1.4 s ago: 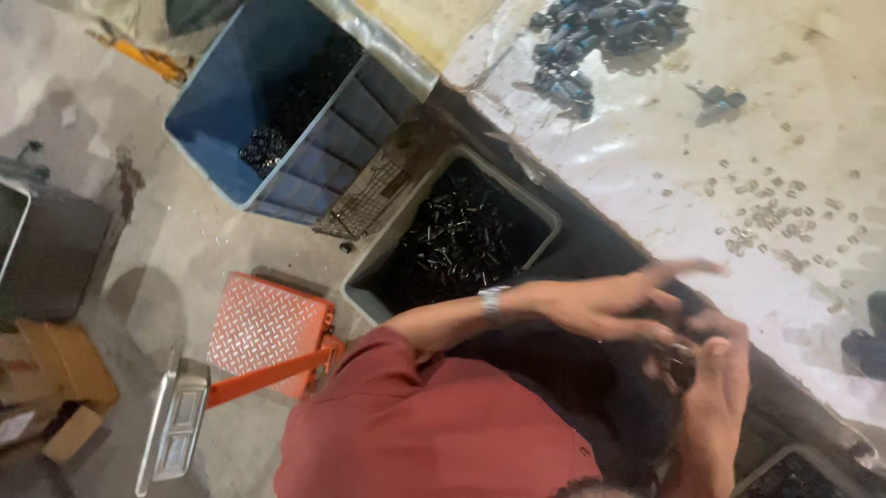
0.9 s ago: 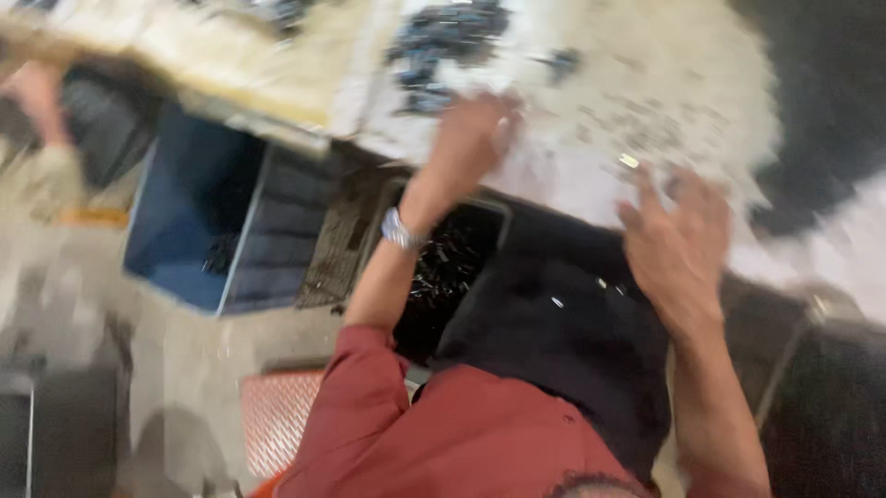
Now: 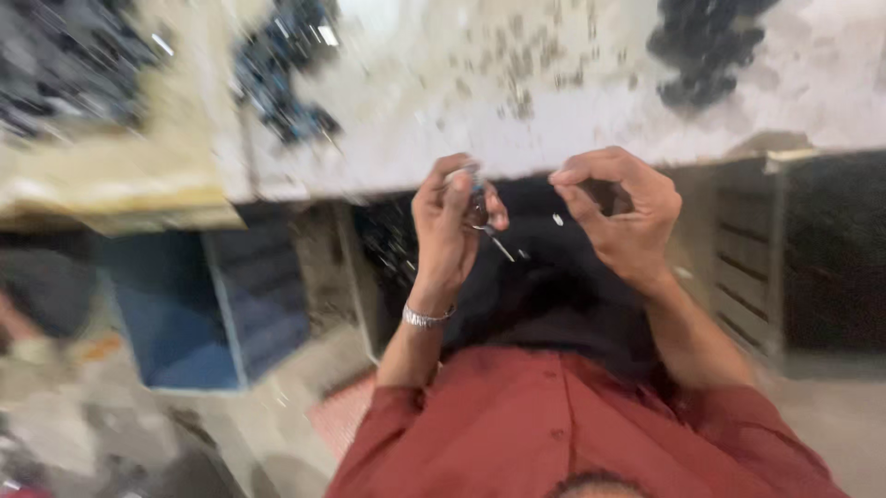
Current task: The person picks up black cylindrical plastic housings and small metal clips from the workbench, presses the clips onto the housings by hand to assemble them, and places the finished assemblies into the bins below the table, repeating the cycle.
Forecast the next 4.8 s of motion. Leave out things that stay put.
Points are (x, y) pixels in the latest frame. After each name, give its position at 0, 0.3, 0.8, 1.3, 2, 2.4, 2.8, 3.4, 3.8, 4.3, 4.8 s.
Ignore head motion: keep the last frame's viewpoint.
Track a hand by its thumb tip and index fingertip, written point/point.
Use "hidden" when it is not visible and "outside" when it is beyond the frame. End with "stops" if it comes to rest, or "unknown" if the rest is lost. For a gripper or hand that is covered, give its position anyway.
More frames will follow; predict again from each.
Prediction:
grey and blue plastic insert: (475, 187) (542, 219) (521, 229) (535, 227) (642, 195) (671, 179) (562, 218) hidden hidden hidden hidden
black cylindrical plastic housing: hidden hidden hidden hidden hidden (629, 121) (547, 213) (397, 244) hidden hidden hidden
grey and blue plastic insert: hidden (322, 124) (322, 124) (322, 124) (322, 124) (322, 124) (322, 124) (322, 124) (322, 124) (322, 124) (402, 185)
left hand: (468, 173)/(478, 163) (523, 212)/(542, 209) (508, 221)/(524, 216) (521, 229)/(523, 223) (630, 70)/(618, 46) (618, 141)/(639, 101) (537, 221)/(572, 163) (389, 247)/(402, 225) (323, 127)/(312, 108) (318, 137)/(316, 98) (426, 191)/(426, 169)
right hand: (566, 178)/(572, 172) (558, 209)/(567, 204) (573, 217)/(578, 208) (547, 224)/(554, 219) (659, 207)/(663, 188) (678, 203)/(681, 169) (571, 228)/(569, 216) (542, 141)/(576, 85) (584, 136)/(581, 132) (533, 185)/(544, 156) (535, 206)/(536, 204)

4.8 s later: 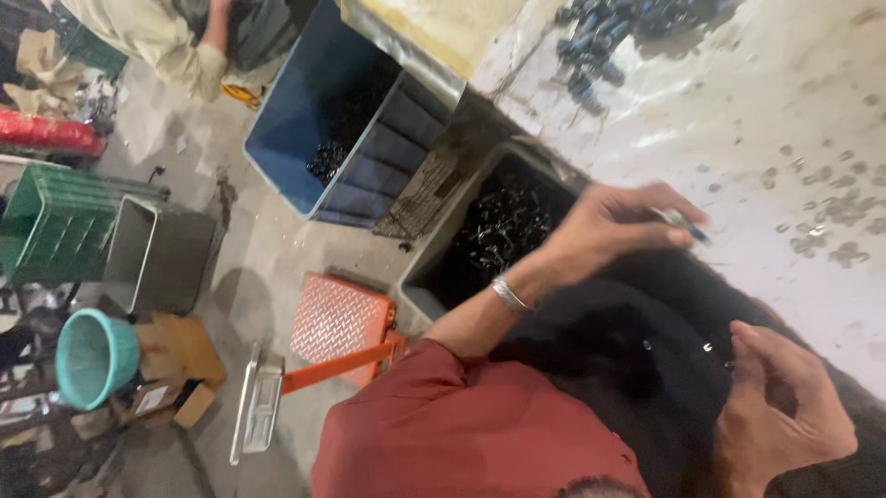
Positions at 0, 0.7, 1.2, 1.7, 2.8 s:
grey and blue plastic insert: (680, 223) (739, 336) (792, 407) (882, 487) hidden
black cylindrical plastic housing: hidden hidden hidden outside (588, 288)
left hand: (678, 242)/(696, 225) (714, 341)/(721, 345) (796, 248)/(792, 256) outside (586, 286)/(631, 276)
right hand: (743, 338)/(749, 339) (738, 366)/(751, 365) (780, 415)/(785, 397) (855, 472)/outside (722, 309)/(740, 296)

